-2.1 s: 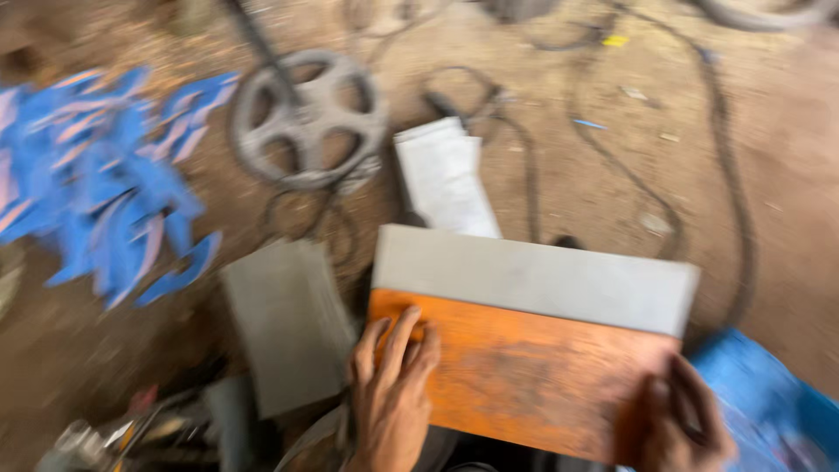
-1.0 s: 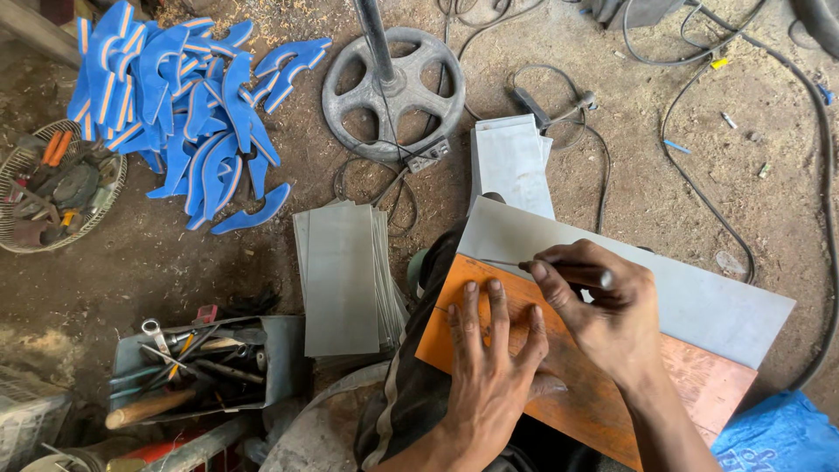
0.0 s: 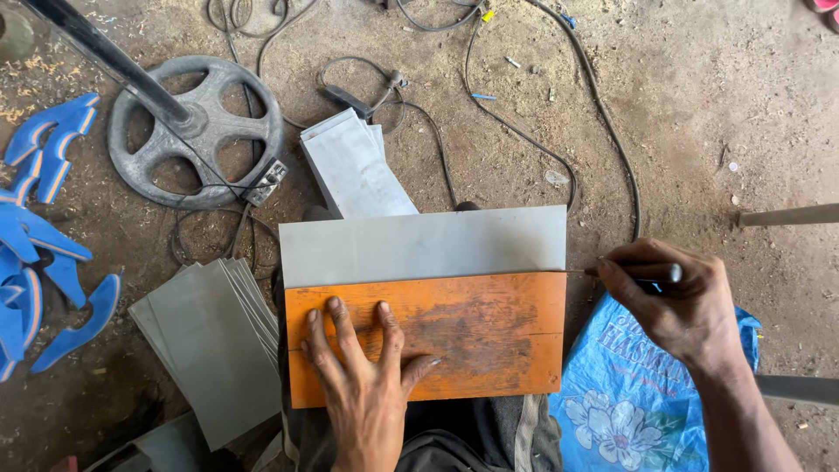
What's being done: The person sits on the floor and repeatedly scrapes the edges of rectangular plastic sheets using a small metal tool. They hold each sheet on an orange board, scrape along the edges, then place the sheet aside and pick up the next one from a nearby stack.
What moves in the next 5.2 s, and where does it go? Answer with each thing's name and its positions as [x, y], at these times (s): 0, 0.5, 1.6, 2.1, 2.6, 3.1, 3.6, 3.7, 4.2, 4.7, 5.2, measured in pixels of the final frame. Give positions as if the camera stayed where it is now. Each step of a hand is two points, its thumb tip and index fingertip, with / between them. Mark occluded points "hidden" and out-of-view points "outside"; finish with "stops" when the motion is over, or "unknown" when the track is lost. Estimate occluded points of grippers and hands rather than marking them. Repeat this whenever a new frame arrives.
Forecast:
orange board: [426, 338] [465, 387] [386, 381] [386, 381] [386, 381] [386, 381] [386, 381] [386, 381] [519, 397] [530, 322] [509, 329]
thin metal scraping tool: [627, 273] [607, 226] [392, 223] [400, 212] [437, 180] [451, 184] [520, 219] [543, 230] [445, 354] [619, 279] [616, 279]
gray rectangular sheet: [423, 245] [439, 265] [202, 340] [205, 337] [205, 346] stops
gray rectangular sheet: [354, 168] [354, 168] [354, 168] [354, 168] [354, 168] [352, 167] [426, 152] [445, 206] [274, 340] [433, 316] [500, 203]
left hand: [436, 364]/[386, 304] [461, 400]/[428, 372] [115, 320]/[86, 326] [219, 257]/[181, 228] [304, 178]/[279, 172] [336, 172]/[327, 163] [465, 318]/[436, 286] [422, 270]/[366, 223] [107, 298]/[106, 279] [412, 235]/[418, 219] [482, 259]/[442, 214]
right hand: [607, 273]/[607, 262] [580, 224]/[571, 198] [379, 230]/[376, 211] [395, 226]/[393, 211] [431, 189]/[431, 181] [444, 196]/[439, 181] [445, 176]/[460, 134] [485, 213]/[490, 181] [464, 413]/[452, 380] [600, 302]/[597, 299] [556, 303]/[570, 277]

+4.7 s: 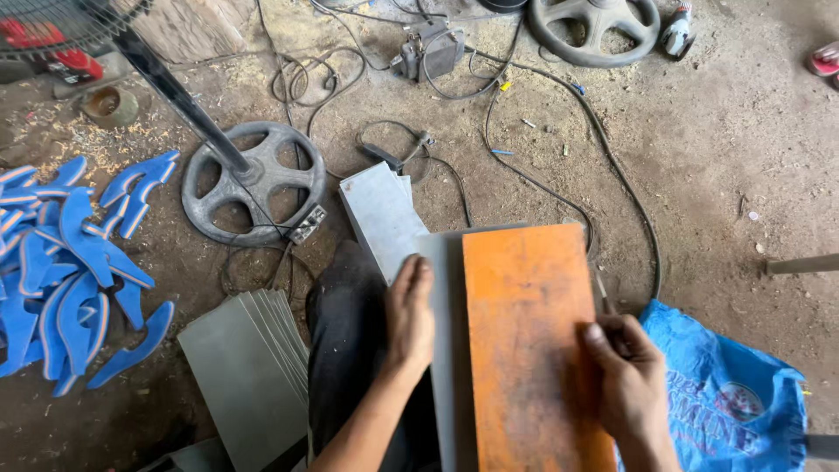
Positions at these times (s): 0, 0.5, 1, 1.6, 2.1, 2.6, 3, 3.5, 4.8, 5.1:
orange board: [535, 354] [515, 360] [512, 346] [509, 347] [512, 346] [515, 346] [509, 348] [509, 346] [513, 346] [537, 310]
thin metal scraping tool: [607, 308] [607, 310] [602, 292] [602, 287] [602, 292] [600, 288] [659, 284] [565, 222] [559, 191] [632, 196]
gray rectangular sheet: [446, 347] [508, 244] [511, 240] [506, 239] [510, 242] [510, 241] [505, 241] [502, 240] [513, 241] [586, 192]
left hand: [424, 263]/[430, 253] [484, 287]/[451, 249] [475, 275]/[454, 247] [474, 267]/[451, 241] [477, 274]/[451, 246] [473, 275]/[455, 248] [474, 275]/[455, 251] [473, 269]/[457, 244] [477, 271]/[463, 239] [539, 231]/[535, 191]
right hand: [591, 329]/[589, 327] [553, 330]/[567, 308] [548, 316]/[565, 288] [547, 311]/[566, 284] [551, 315]/[567, 288] [549, 313]/[564, 286] [627, 265]/[637, 235] [547, 220]/[552, 216] [530, 192]/[524, 175] [589, 217]/[588, 201]

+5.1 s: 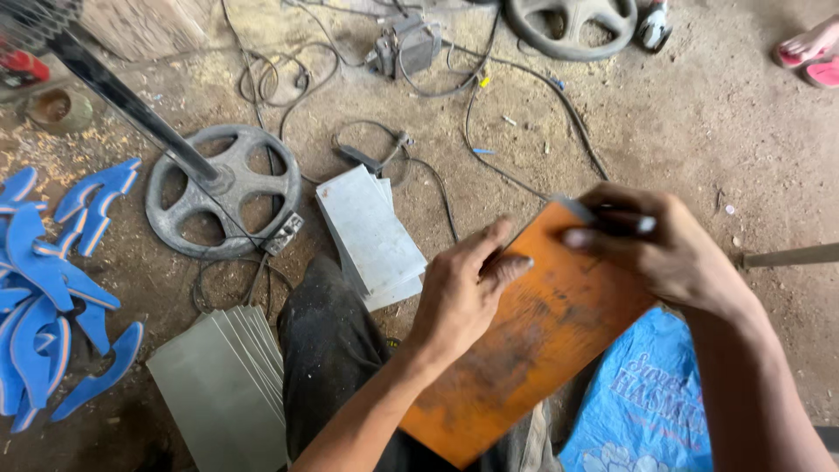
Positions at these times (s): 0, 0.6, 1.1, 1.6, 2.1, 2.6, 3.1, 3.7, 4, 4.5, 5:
orange board: [524, 334] [487, 303] [507, 387] [510, 370] [502, 368] [508, 368] [506, 371] [507, 367] [508, 366] [510, 373] [470, 309]
thin metal scraping tool: [623, 220] [641, 368] [582, 310] [585, 301] [582, 304] [584, 299] [637, 286] [571, 261] [569, 261] [577, 227] [658, 285]
gray rectangular sheet: [572, 207] [549, 279] [506, 266] [504, 262] [502, 263] [506, 262] [505, 261] [496, 259] [497, 259] [515, 260] [633, 255]
left hand: [525, 260]/[520, 216] [405, 259]/[372, 256] [479, 327]/[431, 284] [479, 320]/[439, 278] [470, 315]/[431, 279] [477, 313]/[440, 274] [477, 315]/[444, 272] [478, 316]/[444, 273] [480, 315]/[448, 274] [483, 311]/[454, 264] [477, 235]/[470, 190]
right hand: [578, 243]/[576, 223] [653, 361]/[640, 349] [551, 330]/[571, 302] [551, 321]/[570, 293] [546, 324]/[567, 297] [551, 325]/[572, 300] [628, 272]/[626, 257] [551, 256]/[555, 256] [549, 255]/[553, 257] [553, 232]/[545, 203] [626, 268]/[615, 264]

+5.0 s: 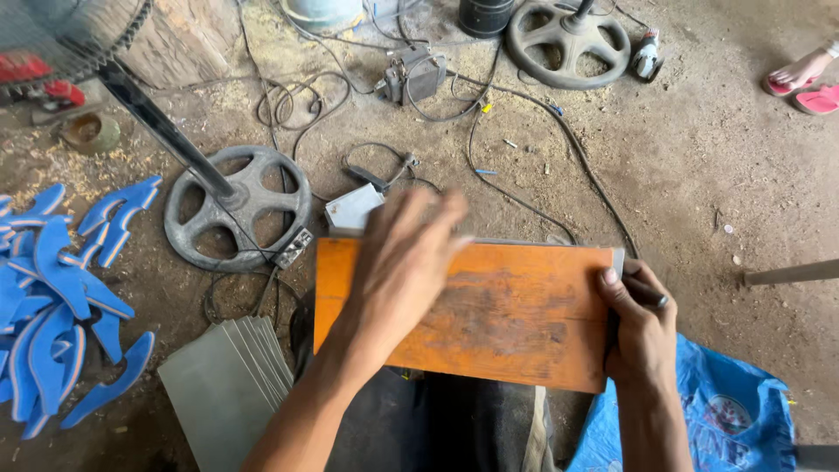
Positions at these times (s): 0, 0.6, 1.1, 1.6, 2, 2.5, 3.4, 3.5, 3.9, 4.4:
orange board: [465, 312] [426, 375] [422, 389] [422, 370] [422, 368] [443, 373] [445, 355] [445, 355] [433, 368] [416, 361]
thin metal scraping tool: [640, 288] [580, 355] [571, 351] [573, 328] [573, 323] [589, 317] [583, 310] [583, 309] [580, 305] [511, 306]
gray rectangular sheet: [616, 261] [434, 296] [410, 309] [410, 305] [410, 305] [447, 298] [453, 288] [452, 287] [439, 293] [434, 285]
left hand: [468, 237]/[461, 197] [337, 349]/[302, 316] [313, 396]/[283, 376] [317, 385]/[286, 368] [317, 386]/[287, 370] [333, 366]/[303, 348] [330, 361]/[301, 339] [332, 361]/[302, 341] [374, 376]/[350, 344] [425, 374]/[359, 332]
right hand: [609, 273]/[600, 270] [540, 370]/[552, 352] [533, 364]/[545, 346] [531, 347]/[544, 330] [531, 346]/[545, 325] [556, 344]/[563, 330] [534, 320]/[543, 312] [536, 323]/[546, 314] [545, 336]/[556, 324] [528, 273]/[529, 249]

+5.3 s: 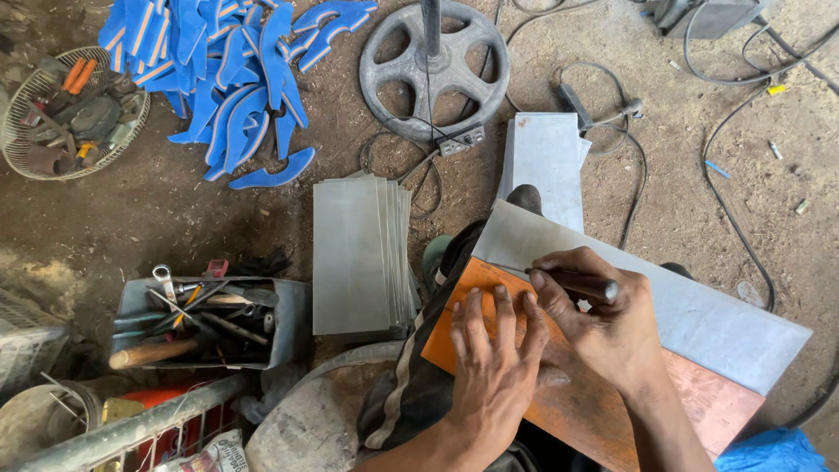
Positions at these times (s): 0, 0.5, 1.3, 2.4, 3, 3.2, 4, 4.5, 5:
orange board: [587, 378] [542, 383] [490, 361] [564, 425] [564, 425] [564, 425] [564, 425] [564, 425] [570, 411]
thin metal scraping tool: [557, 282] [710, 375] outside [677, 270] [723, 316] [724, 298] [764, 283] [729, 433] outside
gray rectangular sheet: [655, 299] [611, 293] [576, 285] [456, 153] [355, 250] stops
gray rectangular sheet: [548, 168] [548, 168] [548, 168] [548, 168] [548, 168] [549, 178] [583, 117] [584, 329] [433, 289]
left hand: [551, 368]/[529, 297] [561, 381]/[527, 304] [547, 386]/[522, 302] [384, 138]/[384, 121] [480, 202]/[468, 201] [549, 198]/[520, 181] [543, 206]/[550, 198] [617, 275]/[593, 204] [363, 237]/[372, 193]
right hand: [536, 284]/[541, 270] [676, 371]/[681, 360] [835, 449]/[836, 439] [645, 258]/[646, 239] [698, 292]/[706, 286] [700, 293]/[711, 285] [737, 281]/[747, 258] [674, 393]/[672, 359] outside/[695, 448]

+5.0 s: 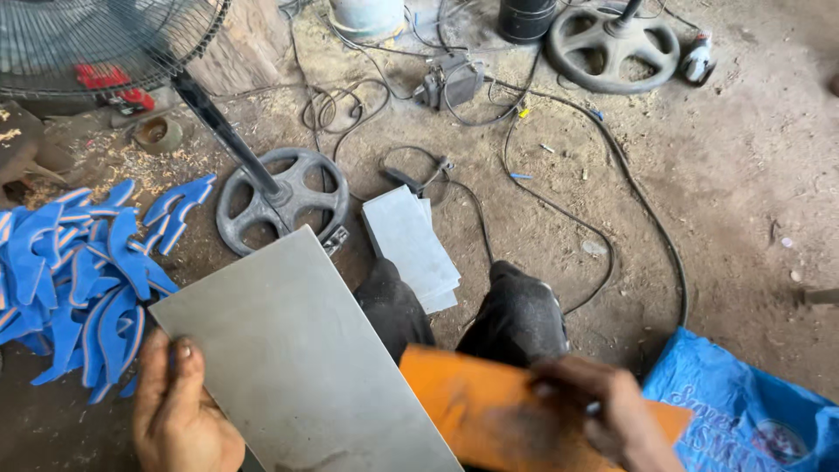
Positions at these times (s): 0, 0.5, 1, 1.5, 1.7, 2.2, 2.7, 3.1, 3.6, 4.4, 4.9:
orange board: [531, 417] [546, 379] [552, 401] [556, 401] [557, 402] [519, 409] [536, 410] [543, 412] [545, 413] [541, 408] [569, 306]
thin metal scraping tool: [587, 406] [627, 417] [605, 342] [593, 343] [592, 339] [587, 345] [616, 281] [591, 269] [589, 268] [595, 225] [744, 218]
gray rectangular sheet: [302, 367] [470, 277] [527, 272] [527, 271] [527, 271] [518, 273] [531, 271] [529, 271] [527, 270] [532, 269] [691, 199]
left hand: [195, 351]/[195, 316] [469, 305]/[455, 285] [489, 322]/[469, 292] [488, 320]/[468, 288] [497, 325]/[470, 292] [494, 325]/[463, 293] [505, 324]/[475, 289] [505, 325]/[474, 292] [507, 323]/[477, 289] [508, 321]/[476, 284] [540, 283]/[514, 240]
right hand: [565, 400]/[530, 372] [597, 390]/[599, 385] [589, 345]/[599, 321] [570, 332]/[586, 308] [570, 332]/[587, 308] [566, 336]/[580, 313] [602, 273]/[606, 268] [571, 263]/[574, 262] [569, 262]/[573, 262] [560, 223]/[562, 213] [685, 225]/[690, 213]

